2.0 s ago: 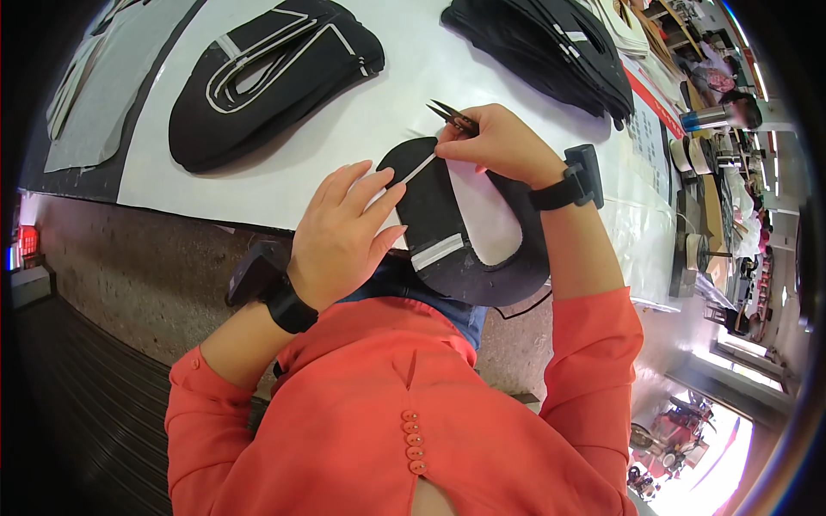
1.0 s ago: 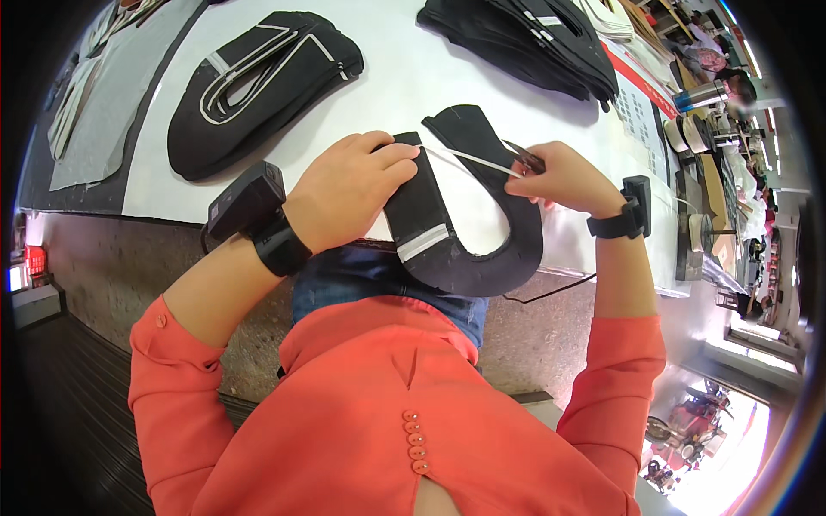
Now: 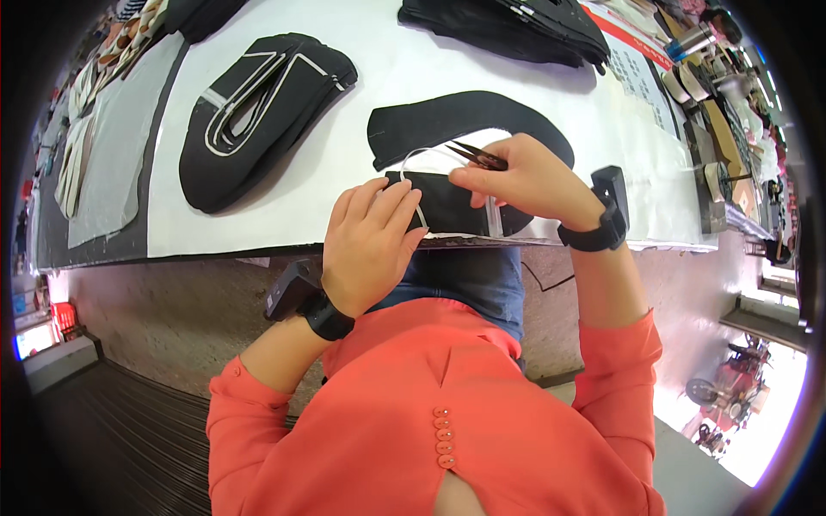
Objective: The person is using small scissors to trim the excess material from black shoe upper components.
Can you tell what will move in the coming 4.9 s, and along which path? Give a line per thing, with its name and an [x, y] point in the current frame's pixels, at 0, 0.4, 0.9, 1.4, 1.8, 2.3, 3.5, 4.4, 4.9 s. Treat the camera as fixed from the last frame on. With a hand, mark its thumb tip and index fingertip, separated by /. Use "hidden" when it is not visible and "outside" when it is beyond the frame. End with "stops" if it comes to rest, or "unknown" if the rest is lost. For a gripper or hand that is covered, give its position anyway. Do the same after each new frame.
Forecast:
small dark thread scissors: [480, 157] [461, 137] [481, 169] [482, 168] [462, 176] [495, 176] [514, 179] [500, 172] [505, 168]
black U-shaped shoe upper: [532, 126] [530, 118] [536, 135] [540, 135] [532, 140] [528, 138] [516, 139] stops
thin white tape strip: [423, 151] [418, 166] [432, 184] [441, 183] [441, 188] [456, 194] [485, 189] [479, 196] [488, 193]
left hand: [414, 232]/[416, 193] [408, 236]/[414, 197] [405, 234]/[408, 197] [414, 232]/[412, 190] [433, 238]/[438, 204] [431, 237]/[439, 213] [447, 235]/[460, 218] [452, 242]/[472, 221] [456, 234]/[477, 218]
right hand: [452, 174]/[472, 190] [441, 158]/[463, 176] [468, 185]/[482, 194] [473, 182]/[490, 192] [463, 187]/[470, 195] [484, 193]/[493, 196] [508, 189]/[518, 177] [495, 195]/[504, 200] [502, 194]/[513, 193]

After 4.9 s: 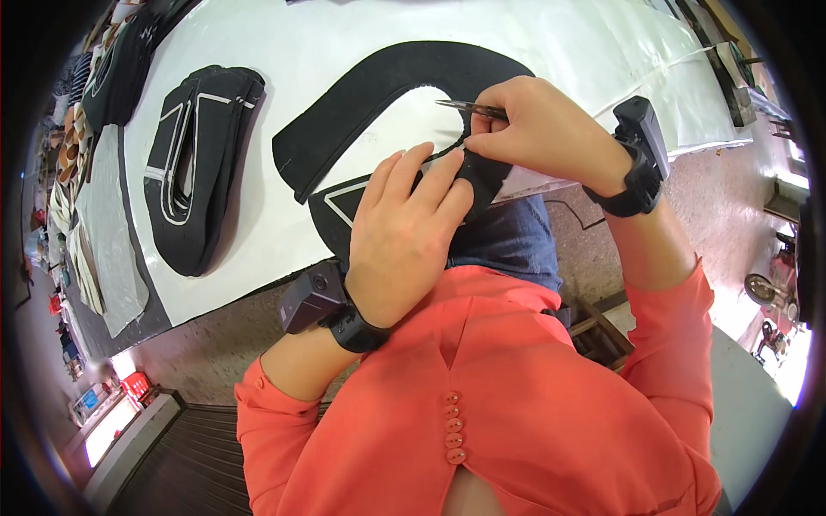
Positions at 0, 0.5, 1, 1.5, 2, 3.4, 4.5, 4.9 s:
black U-shaped shoe upper: [478, 71] [459, 68] [456, 73] [507, 163] [507, 189] [515, 170] [490, 196] [497, 191]
thin white tape strip: [463, 147] [469, 139] [462, 153] [470, 145] [465, 162] [480, 137] [469, 160] [476, 150]
left hand: [441, 208]/[458, 184] [451, 189]/[473, 166] [437, 200]/[465, 178] [447, 194]/[471, 175] [444, 209]/[458, 197] [456, 188]/[475, 175] [452, 211]/[464, 191] [456, 203]/[474, 183]
right hand: [481, 142]/[496, 135] [483, 130]/[495, 117] [480, 145]/[492, 135] [483, 136]/[493, 120] [480, 143]/[494, 132] [489, 125]/[497, 111] [489, 149]/[506, 140] [490, 142]/[505, 131]

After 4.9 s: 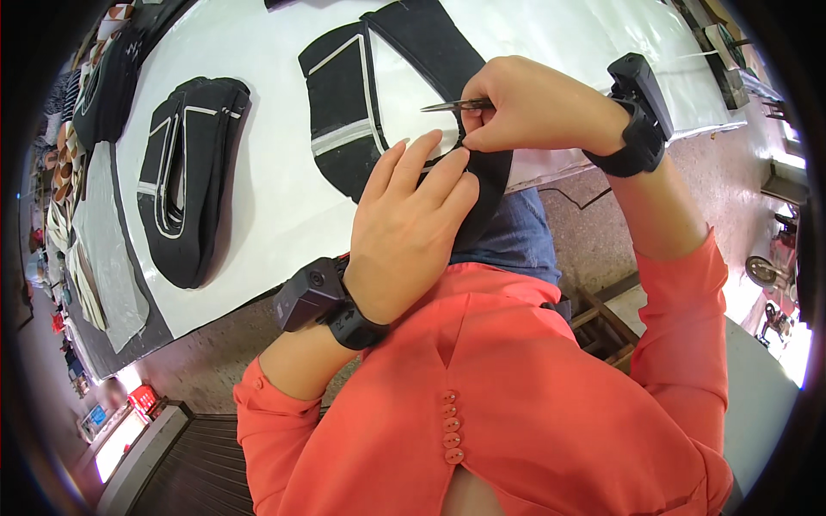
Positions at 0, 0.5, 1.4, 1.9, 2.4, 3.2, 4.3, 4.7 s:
small dark thread scissors: [460, 106] [448, 125] [458, 119] [454, 114] [450, 102] [461, 92] [466, 83] [495, 56]
black U-shaped shoe upper: [488, 187] [364, 188] [347, 178] [343, 177] [341, 182] [340, 186] [333, 198] [333, 196]
thin white tape strip: [465, 146] [450, 161] [454, 161] [454, 159] [454, 158] [459, 149] [461, 141] [473, 119]
left hand: [447, 201]/[464, 180] [440, 214]/[456, 188] [435, 210]/[453, 191] [438, 211]/[453, 187] [434, 213]/[453, 193] [440, 207]/[456, 189] [434, 205]/[458, 182] [438, 201]/[465, 176]
right hand: [479, 138]/[493, 125] [466, 157]/[478, 150] [467, 159]/[483, 149] [464, 150]/[483, 136] [466, 140]/[481, 130] [473, 131]/[492, 118] [477, 122]/[495, 110] [488, 92]/[506, 87]

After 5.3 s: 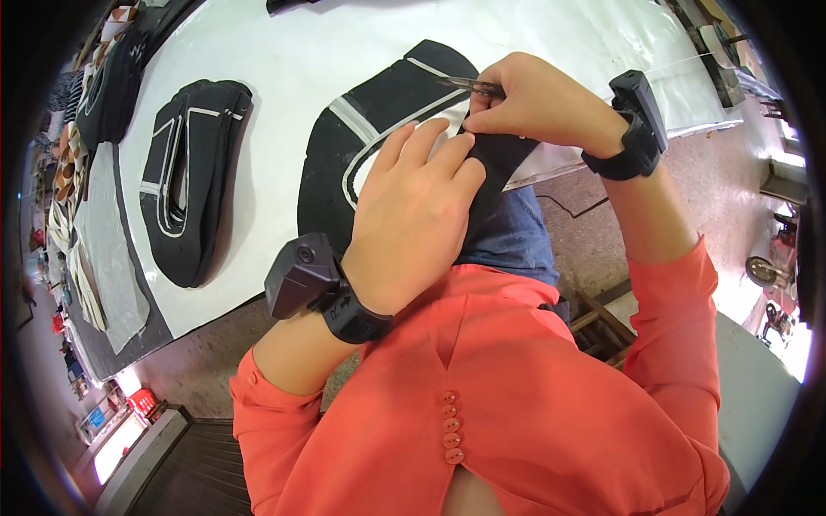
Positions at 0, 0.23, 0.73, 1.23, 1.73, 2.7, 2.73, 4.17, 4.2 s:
small dark thread scissors: [474, 85] [499, 70] [487, 61] [562, 121] [543, 147] [537, 113] [537, 112] [457, 151] [459, 149]
black U-shaped shoe upper: [324, 200] [322, 197] [326, 173] [325, 170] [322, 166] [324, 159] [323, 159] [163, 251] [163, 251]
thin white tape strip: [466, 132] [473, 122] [472, 100] [506, 107] [502, 134] [618, 77] stops
left hand: [445, 186]/[465, 171] [442, 185]/[461, 173] [460, 148]/[472, 139] [458, 150]/[474, 134] [455, 151]/[492, 118] [460, 150]/[494, 124] [461, 153]/[496, 127] [158, 266]/[139, 254] [158, 262]/[139, 248]
right hand: [476, 124]/[492, 122] [493, 108]/[505, 103] [490, 99]/[503, 97] [551, 120]/[546, 110] [534, 157]/[540, 139] [541, 122]/[562, 132] [541, 120]/[560, 130] [433, 163]/[447, 154] [435, 162]/[449, 154]

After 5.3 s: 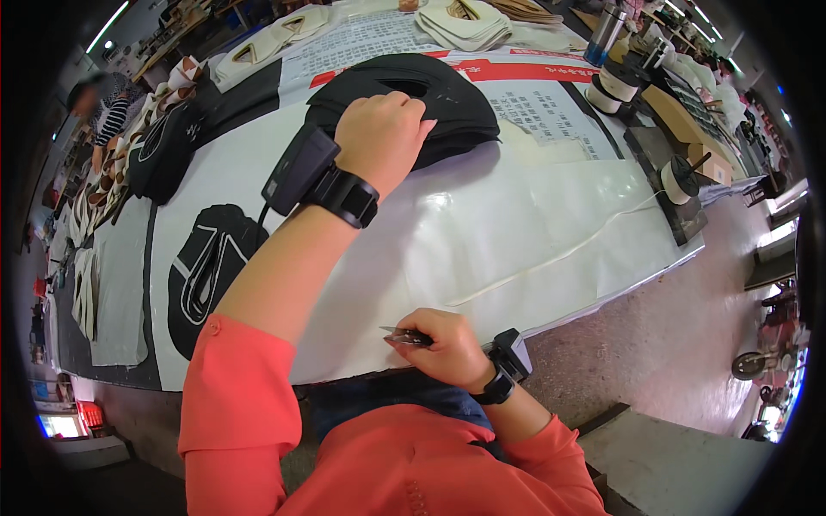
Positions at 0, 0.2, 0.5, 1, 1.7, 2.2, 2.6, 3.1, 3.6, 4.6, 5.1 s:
small dark thread scissors: [408, 337] [404, 336] [404, 335] [496, 303] [500, 271] [372, 276] [343, 266] [350, 291] [353, 280] [367, 267] [418, 324]
black U-shaped shoe upper: [452, 99] [457, 99] [418, 66] [382, 267] [390, 350] [443, 358] [446, 358] [438, 360] [440, 360] [440, 358] [428, 363]
thin white tape strip: [555, 258] [555, 258] [555, 258] [555, 258] [485, 287] [349, 282] [333, 303] [350, 332] [353, 319] [351, 285] [377, 298]
left hand: [426, 123]/[417, 113] [429, 119]/[423, 110] [395, 84]/[394, 78] [315, 282]/[323, 267] [338, 357]/[329, 320] [400, 392]/[397, 355] [371, 370]/[363, 339] [358, 361]/[337, 332] [360, 362]/[349, 329] [350, 325]/[352, 313] [348, 323]/[353, 309]
right hand: [393, 344]/[399, 331] [394, 343]/[398, 332] [393, 343]/[397, 331] [452, 299]/[456, 318] [502, 284]/[502, 272] [374, 281]/[371, 268] [343, 300]/[359, 288] [353, 320]/[369, 314] [358, 306]/[370, 298] [365, 282]/[367, 275] [420, 318]/[397, 306]

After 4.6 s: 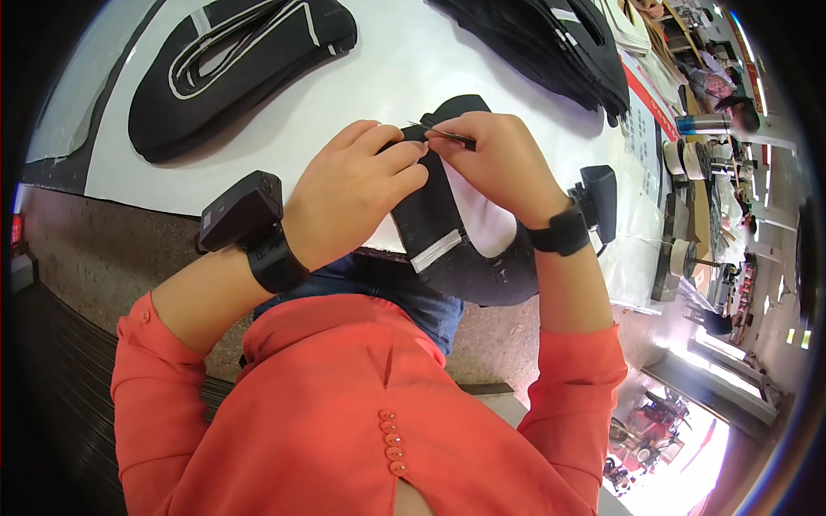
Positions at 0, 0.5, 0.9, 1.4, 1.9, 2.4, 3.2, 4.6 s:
small dark thread scissors: [447, 135] [478, 227] [447, 239] [427, 249] [490, 246] [491, 222] [492, 213] [483, 196]
black U-shaped shoe upper: [494, 276] [476, 275] [529, 212] [535, 223] [532, 191] [528, 180] [525, 175] [523, 169]
thin white tape strip: [425, 143] [450, 174] [439, 178] [440, 176] [428, 212] [450, 214] [442, 209] [460, 206]
left hand: [396, 186]/[411, 174] [391, 183]/[413, 170] [388, 180]/[410, 169] [389, 179]/[423, 161] [363, 246]/[387, 204] [411, 250]/[437, 226] [406, 238]/[429, 215] [428, 256]/[450, 230]
right hand: [437, 149]/[437, 142] [480, 221]/[471, 196] [456, 236]/[449, 207] [418, 272]/[450, 208] [479, 258]/[474, 221] [495, 224]/[495, 214] [470, 224]/[472, 231] [470, 213]/[476, 219]

